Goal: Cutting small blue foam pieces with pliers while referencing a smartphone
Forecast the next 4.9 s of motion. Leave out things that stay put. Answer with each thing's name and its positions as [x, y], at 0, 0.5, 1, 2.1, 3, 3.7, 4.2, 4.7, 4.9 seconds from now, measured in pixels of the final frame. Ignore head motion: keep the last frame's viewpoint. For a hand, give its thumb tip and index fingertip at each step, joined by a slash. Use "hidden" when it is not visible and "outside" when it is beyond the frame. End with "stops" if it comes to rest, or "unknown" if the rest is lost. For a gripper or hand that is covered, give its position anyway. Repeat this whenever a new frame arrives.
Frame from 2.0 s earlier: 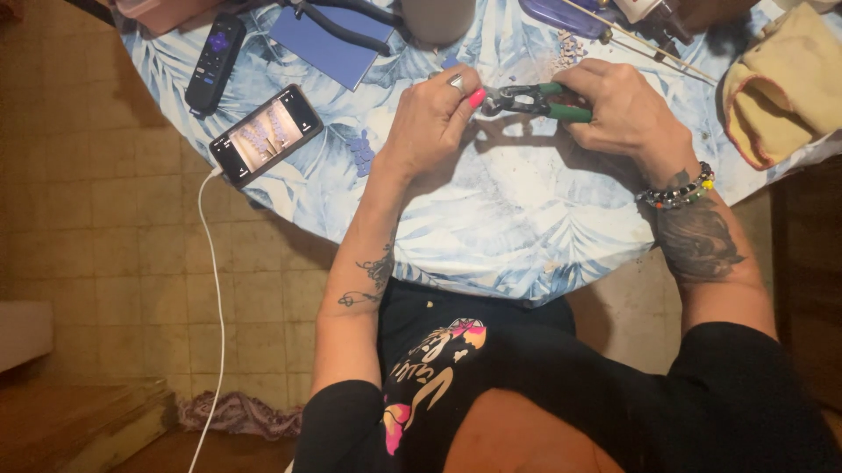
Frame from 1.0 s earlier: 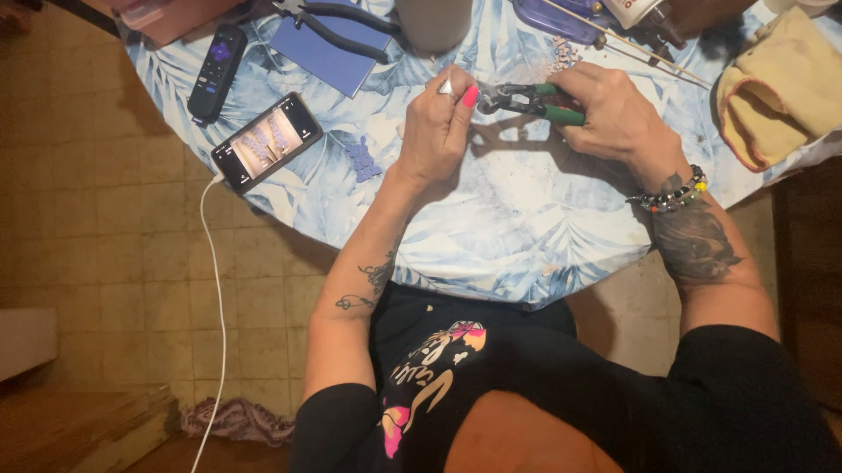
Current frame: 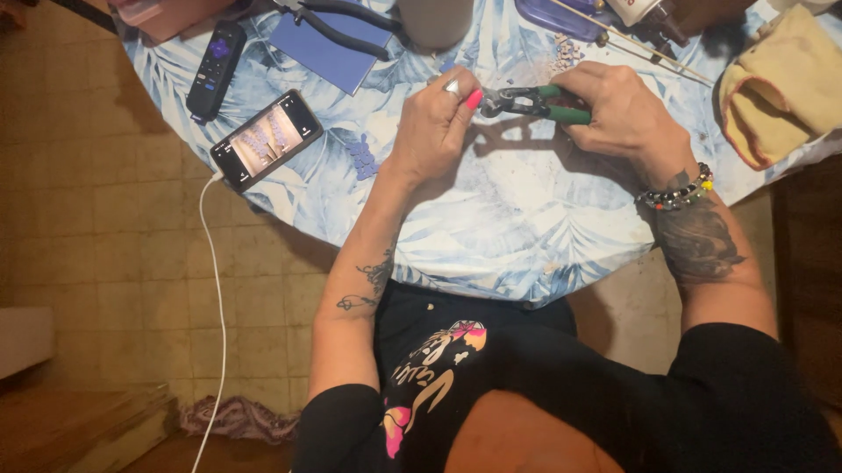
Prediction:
green-handled nipper pliers: [531, 102] [532, 105] [530, 104] [529, 106] [553, 73] [560, 72] [561, 77] [557, 86] [557, 86]
tiny blue mosaic piece: [482, 100] [483, 102] [481, 104] [481, 106] hidden [511, 107] [515, 106] hidden hidden
left hand: [473, 92]/[468, 112] [475, 93]/[465, 115] [473, 96]/[458, 116] [474, 98]/[459, 119] [474, 90]/[465, 122] [506, 96]/[508, 122] [511, 98]/[508, 135] [518, 104]/[511, 133] [521, 107]/[512, 135]
right hand: [577, 122]/[555, 93] [573, 114]/[562, 101] [576, 121]/[553, 94] [571, 121]/[553, 98] [544, 97]/[544, 100] [515, 110]/[525, 91] [518, 110]/[525, 93] [522, 116]/[523, 97] [522, 118]/[522, 99]

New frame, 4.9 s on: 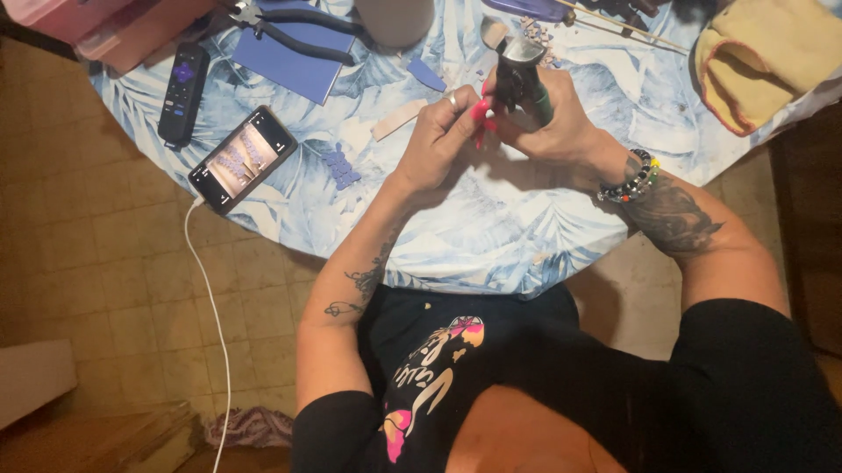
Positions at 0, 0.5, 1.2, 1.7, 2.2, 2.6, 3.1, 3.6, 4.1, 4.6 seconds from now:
green-handled nipper pliers: [522, 78] [518, 77] [493, 92] [492, 93] [493, 93] [494, 94] [497, 95] [492, 151] [419, 157] [388, 155]
tiny blue mosaic piece: hidden hidden hidden hidden hidden hidden [436, 94] [393, 130] [355, 163] [320, 192]
left hand: [485, 105]/[481, 133] [457, 97]/[449, 137] [425, 83]/[421, 115] [425, 84]/[425, 108] [425, 85]/[425, 113] [429, 86]/[427, 111] [425, 90]/[425, 116] [415, 85]/[419, 127] [364, 190]/[386, 205] [310, 203]/[327, 198]
right hand: [491, 114]/[488, 95] [508, 102]/[497, 87] [536, 107]/[516, 82] [531, 104]/[518, 88] [539, 108]/[516, 85] [533, 103]/[521, 88] [546, 107]/[533, 98] [502, 184]/[532, 129] [436, 196]/[433, 152] [331, 198]/[330, 194]

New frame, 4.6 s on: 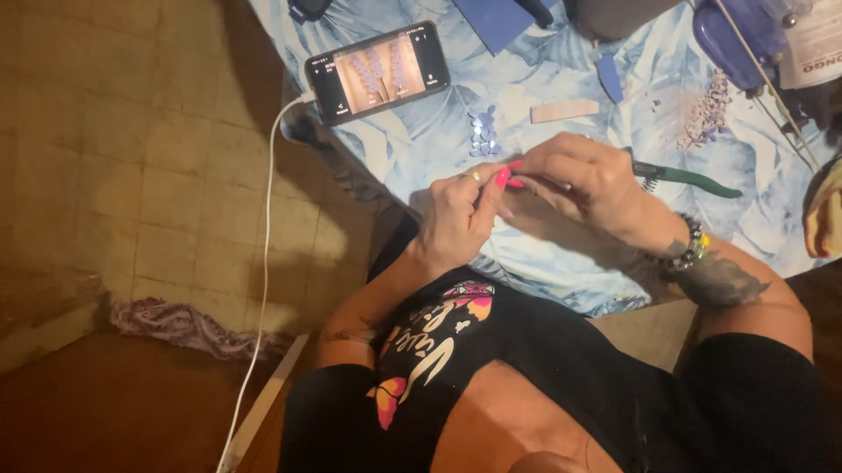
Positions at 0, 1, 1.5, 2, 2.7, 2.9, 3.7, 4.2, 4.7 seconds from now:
tiny blue mosaic piece: [510, 168] hidden hidden hidden [477, 94] [476, 93] [476, 103] stops
left hand: [504, 178]/[514, 177] [452, 152]/[462, 154] stops
right hand: [515, 178]/[516, 173] [494, 80]/[475, 70] [495, 83]/[477, 79] [491, 82]/[476, 81] [490, 85]/[479, 83] [500, 80]/[474, 82] [489, 93]/[477, 95] stops

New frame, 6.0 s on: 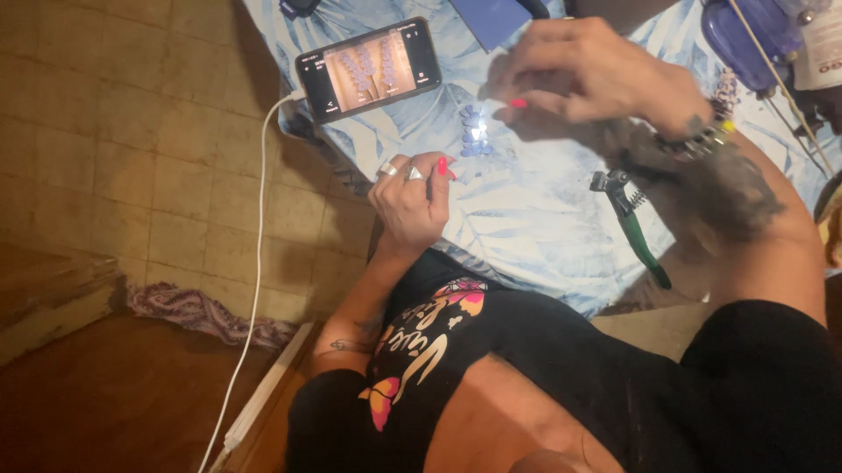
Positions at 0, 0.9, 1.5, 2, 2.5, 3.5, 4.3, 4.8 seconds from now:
green-handled nipper pliers: [629, 201] [794, 209] [735, 249] [700, 234] [685, 181] [669, 187] [730, 185] [711, 185]
blue rectangular strip with beige back: [543, 117] [543, 117] [591, 116] [584, 159] [604, 176] [613, 184] [588, 147] [571, 122]
left hand: [437, 161]/[447, 164] [551, 124]/[555, 100] [565, 151]/[588, 133] [571, 182]/[598, 165] [622, 190]/[619, 173] [619, 187]/[612, 184] [631, 158]/[606, 119] [613, 163]/[594, 156]
right hand: [524, 94]/[503, 83] [790, 232]/[784, 240] [722, 252]/[753, 230] [673, 246]/[674, 219] [700, 217]/[704, 180] [710, 214]/[697, 177] [724, 207]/[735, 202] [709, 204]/[724, 200]

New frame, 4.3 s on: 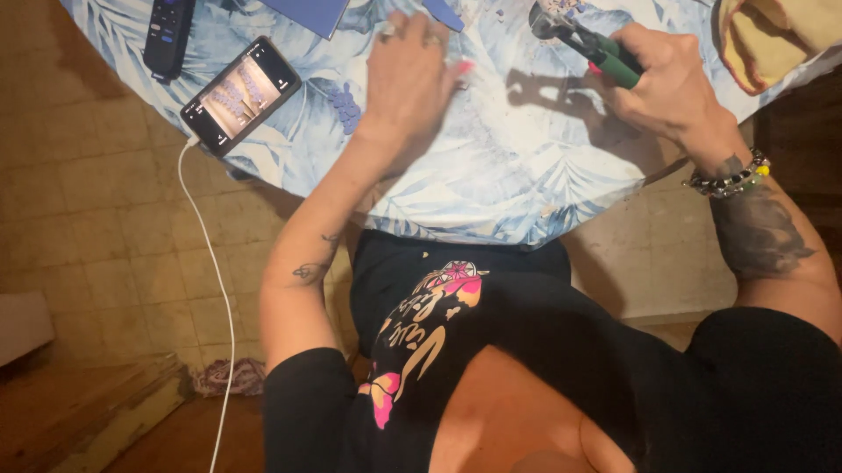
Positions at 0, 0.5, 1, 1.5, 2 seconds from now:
green-handled nipper pliers: [588, 47] [570, 56] [552, 94] [556, 80] [556, 80]
blue rectangular strip with beige back: [415, 68] [388, 53] stops
left hand: [472, 64]/[438, 40] [470, 77]/[456, 80] [473, 108]/[462, 86] [511, 74]/[583, 57] [441, 99]/[525, 20]
right hand: [600, 71]/[609, 62] [581, 75]/[597, 65] [548, 135]/[584, 65] [507, 197]/[498, 135] [540, 132]/[568, 36]

